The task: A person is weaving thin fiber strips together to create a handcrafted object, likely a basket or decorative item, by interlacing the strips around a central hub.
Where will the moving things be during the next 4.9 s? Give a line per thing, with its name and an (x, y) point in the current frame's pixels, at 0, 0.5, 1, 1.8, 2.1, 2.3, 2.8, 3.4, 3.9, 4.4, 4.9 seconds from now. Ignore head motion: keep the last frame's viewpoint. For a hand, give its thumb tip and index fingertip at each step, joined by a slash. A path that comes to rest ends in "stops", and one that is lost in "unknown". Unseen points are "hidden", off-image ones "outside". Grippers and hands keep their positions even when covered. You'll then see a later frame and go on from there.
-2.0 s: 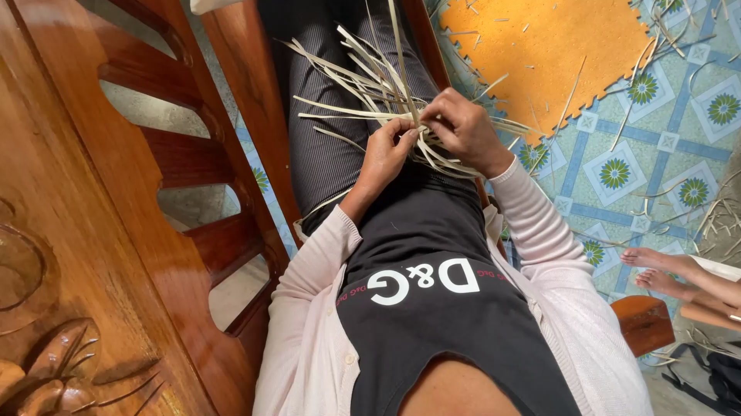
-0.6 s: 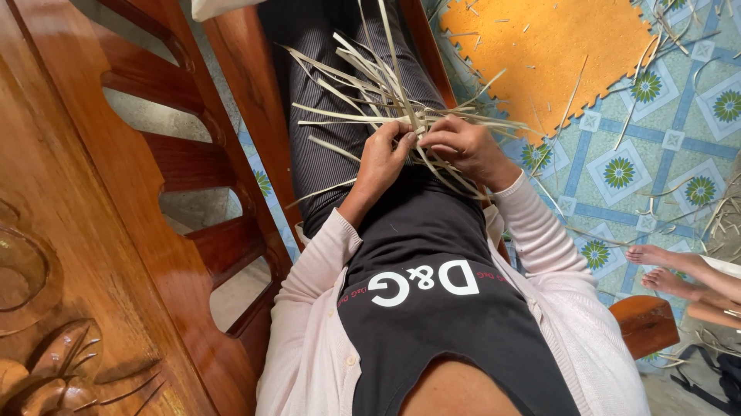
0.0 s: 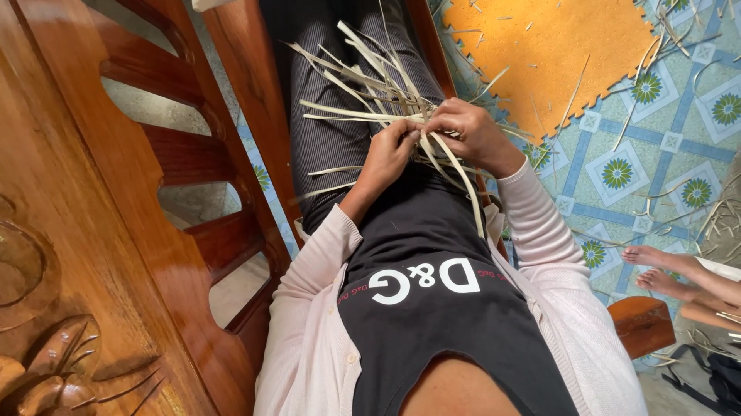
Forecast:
left hand: (419, 132)/(423, 127) (428, 132)/(427, 122) (424, 125)/(422, 126) (427, 130)/(419, 122) (418, 135)/(415, 127) (428, 152)/(415, 155) (413, 129)/(404, 130) (421, 133)/(421, 129) (422, 129)/(423, 130) (424, 130)/(423, 122) (416, 128)/(416, 126)
right hand: (425, 134)/(423, 132) (423, 112)/(423, 106) (438, 141)/(436, 139) (424, 135)/(434, 114) (422, 132)/(424, 118) (420, 131)/(422, 116) (421, 135)/(422, 122) (416, 118)/(417, 113) (431, 143)/(424, 143) (419, 108)/(428, 111) (425, 131)/(434, 132)

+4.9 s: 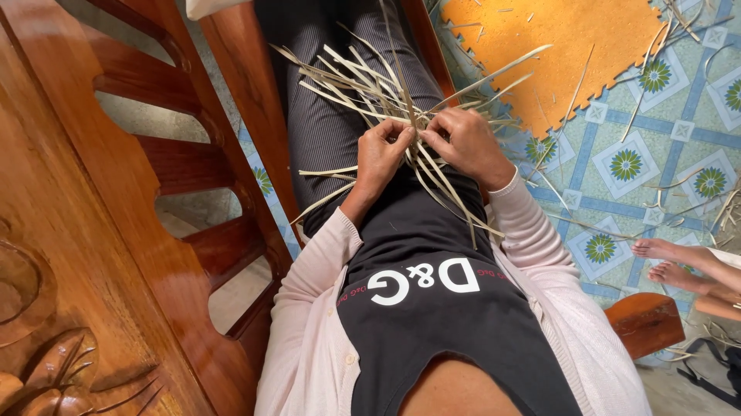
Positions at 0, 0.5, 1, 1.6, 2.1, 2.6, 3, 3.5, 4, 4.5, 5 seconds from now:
partly woven fiber-strip basket: (418, 126) (411, 127) (416, 123) (413, 124) (414, 126) (408, 134) (404, 138) stops
left hand: (412, 130)/(412, 128) (415, 129)/(416, 121) (410, 119)/(413, 120) (410, 125)/(411, 124) (411, 126)/(411, 128) (351, 113)/(346, 104) (383, 144)/(385, 132) (401, 134)/(397, 132) (391, 130)/(392, 137) (401, 147)/(400, 146) (402, 146)/(396, 149)
right hand: (421, 133)/(430, 134) (401, 128)/(397, 137) (414, 109)/(421, 105) (421, 142)/(414, 139) (397, 144)/(406, 102) (402, 157)/(411, 145) (395, 166)/(402, 156) (403, 167)/(413, 153) (407, 160)/(419, 139) (406, 151)/(404, 139) (411, 144)/(414, 146)

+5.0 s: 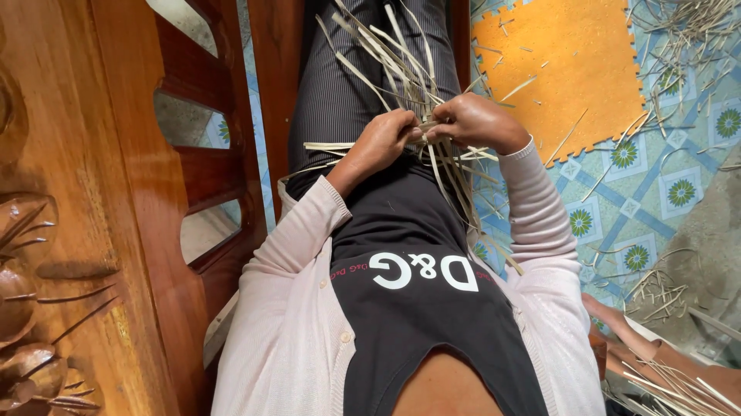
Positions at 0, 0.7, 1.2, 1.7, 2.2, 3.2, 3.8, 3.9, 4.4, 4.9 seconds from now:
partly woven fiber-strip basket: (424, 125) (429, 115) (432, 115) (438, 113) (441, 110) (444, 112) (446, 116) (446, 117) (461, 109) (455, 98)
left hand: (422, 133)/(415, 133) (429, 129)/(420, 110) (427, 128)/(414, 121) (432, 126)/(433, 120) (435, 116)/(432, 116) (442, 128)/(433, 114) (434, 103)/(430, 107) (440, 103)/(433, 105) (406, 60)/(404, 57) (428, 194)/(490, 157)
right hand: (432, 133)/(433, 136) (437, 131)/(435, 95) (435, 127)/(433, 102) (440, 121)/(446, 94) (448, 121)/(453, 115) (448, 135)/(453, 115) (445, 137)/(460, 127) (445, 117)/(459, 124) (459, 114)/(464, 117) (445, 107)/(456, 107)

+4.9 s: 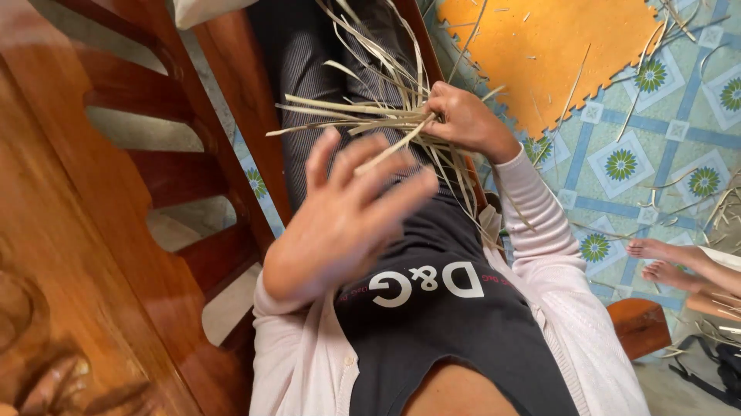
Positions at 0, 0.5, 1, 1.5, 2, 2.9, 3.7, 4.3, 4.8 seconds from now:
partly woven fiber-strip basket: (425, 118) (377, 83) (366, 50) (356, 43) (353, 46) (364, 45) (353, 38) (351, 43) (354, 48)
left hand: (395, 217)/(431, 175) (369, 87)/(367, 77) (367, 19)/outside outside (353, 51)/(351, 44) (357, 45)/(356, 47) (347, 36)/(351, 39) (342, 38)/(350, 35) (347, 51)/(352, 41)
right hand: (417, 128)/(428, 126) (386, 105)/(394, 98) (373, 83)/(377, 79) (368, 58)/(366, 53) (365, 58)/(369, 55) (363, 70)/(362, 63) (356, 41)/(363, 49) (362, 52)/(354, 44) (359, 57)/(361, 49)

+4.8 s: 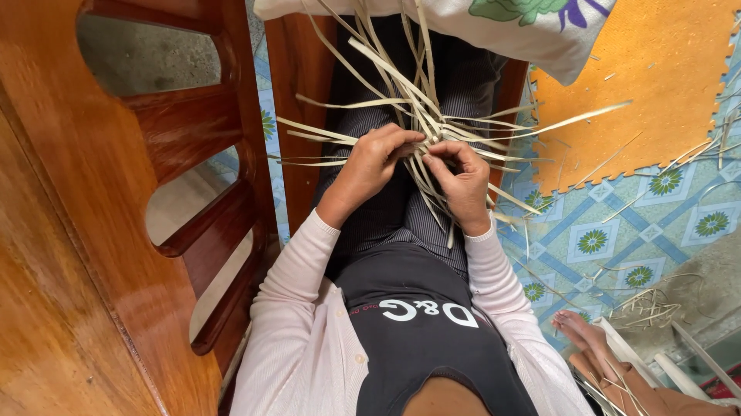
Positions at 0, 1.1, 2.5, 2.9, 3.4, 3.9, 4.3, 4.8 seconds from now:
partly woven fiber-strip basket: (423, 146) (401, 157) (429, 164) (433, 161) (440, 161) (456, 160) stops
left hand: (412, 148)/(423, 141) (380, 170)/(380, 173) (419, 149)/(417, 151) (427, 114)/(426, 111) (438, 152)/(422, 162) (460, 165)/(441, 172) (453, 141)/(441, 155) (442, 149)/(439, 157)
right hand: (424, 155)/(430, 148) (390, 205)/(421, 129) (474, 174)/(454, 144) (478, 199)/(467, 154) (471, 203)/(474, 166) (448, 244)/(506, 196) (426, 197)/(470, 122) (454, 179)/(484, 121)

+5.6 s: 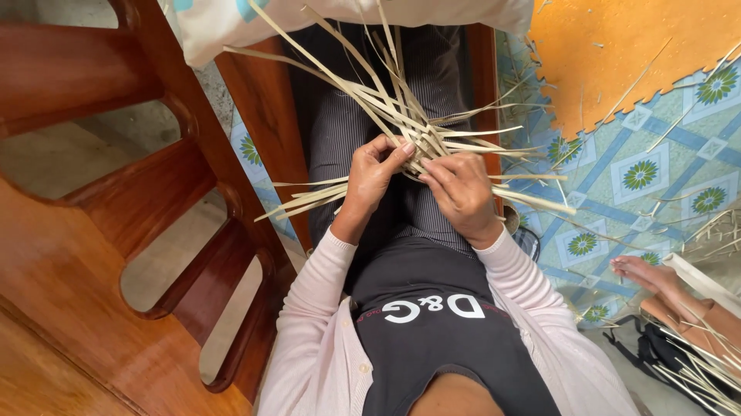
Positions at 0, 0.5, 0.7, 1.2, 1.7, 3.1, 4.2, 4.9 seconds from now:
partly woven fiber-strip basket: (424, 153) (417, 155) (414, 154) (410, 152) (408, 148) (411, 147) (415, 148) (420, 149)
left hand: (414, 144)/(412, 149) (415, 148)/(415, 150) (410, 144)/(414, 149) (414, 148)/(412, 161) (404, 141)/(408, 155) (382, 135)/(383, 132) (402, 159)/(404, 166) (411, 162)/(412, 160)
right hand: (420, 176)/(422, 161) (422, 171)/(429, 155) (421, 172)/(430, 152) (416, 174)/(420, 146) (407, 176)/(405, 150) (406, 173)/(401, 162) (416, 172)/(425, 156) (417, 171)/(441, 159)

